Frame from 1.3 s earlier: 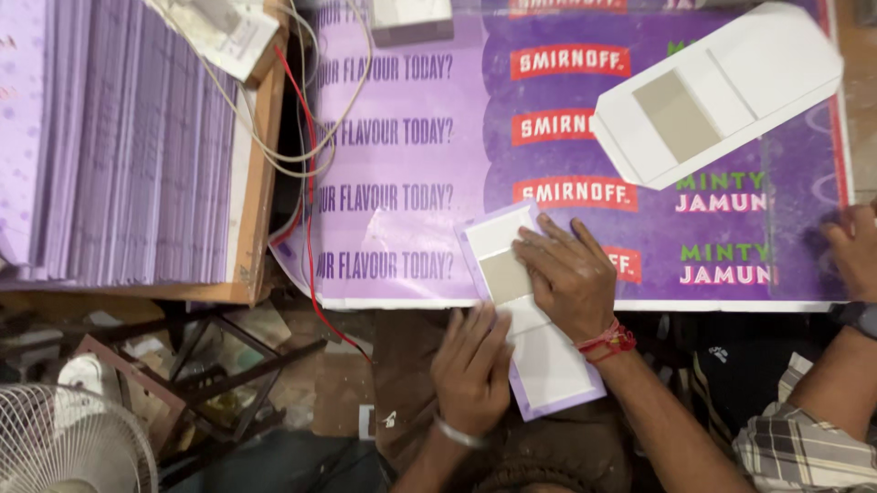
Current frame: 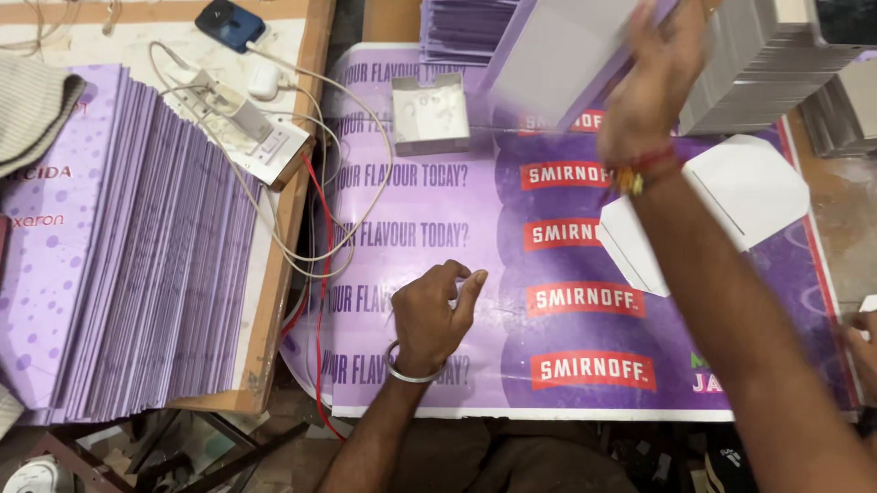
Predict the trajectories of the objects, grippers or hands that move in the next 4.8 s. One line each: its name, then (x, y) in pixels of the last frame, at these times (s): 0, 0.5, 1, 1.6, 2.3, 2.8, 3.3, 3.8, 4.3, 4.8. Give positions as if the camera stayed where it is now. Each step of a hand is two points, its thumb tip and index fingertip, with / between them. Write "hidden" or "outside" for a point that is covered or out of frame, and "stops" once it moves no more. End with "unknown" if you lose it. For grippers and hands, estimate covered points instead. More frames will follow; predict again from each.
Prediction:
purple-edged cardboard box cover: (573, 52) (550, 31) (528, 11) hidden hidden hidden hidden hidden hidden hidden
white wrap sheet with cardboard panels: (704, 212) (704, 212) (704, 212) (694, 255) (603, 376) (592, 386) (537, 394) (524, 369) (531, 350) (530, 349)
left hand: (484, 274)/(467, 278) (480, 273)/(463, 283) (481, 268)/(465, 279) (476, 281)/(468, 270) (526, 401)/(482, 339) (499, 405)/(466, 374) (476, 389)/(478, 341) (457, 346)/(459, 323) (459, 329)/(460, 306) (450, 321)/(454, 312)

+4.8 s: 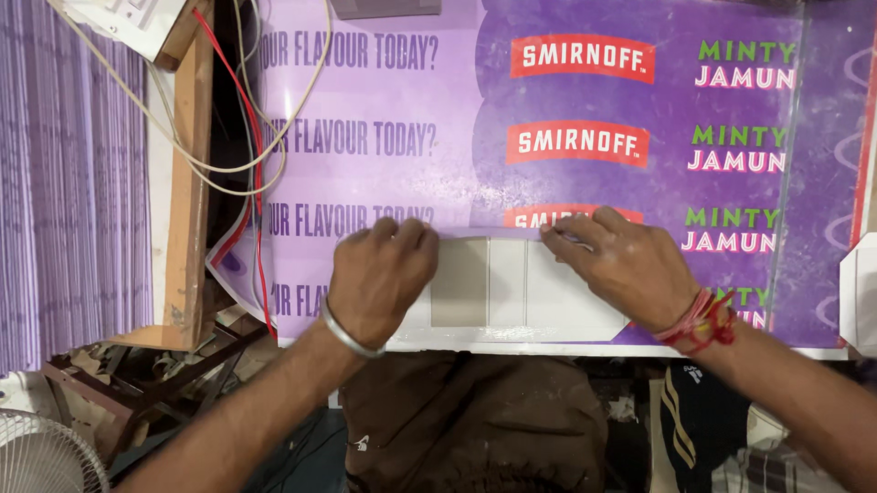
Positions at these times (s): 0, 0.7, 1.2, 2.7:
white wrap sheet with cardboard panels: (504, 286) (510, 301) (518, 311) (485, 294)
left hand: (413, 250)/(418, 239) (521, 319)/(460, 224) (529, 353)/(469, 242) (450, 278)/(431, 250)
right hand: (571, 246)/(549, 234) (545, 301)/(547, 252) (545, 308)/(552, 260) (511, 277)/(513, 238)

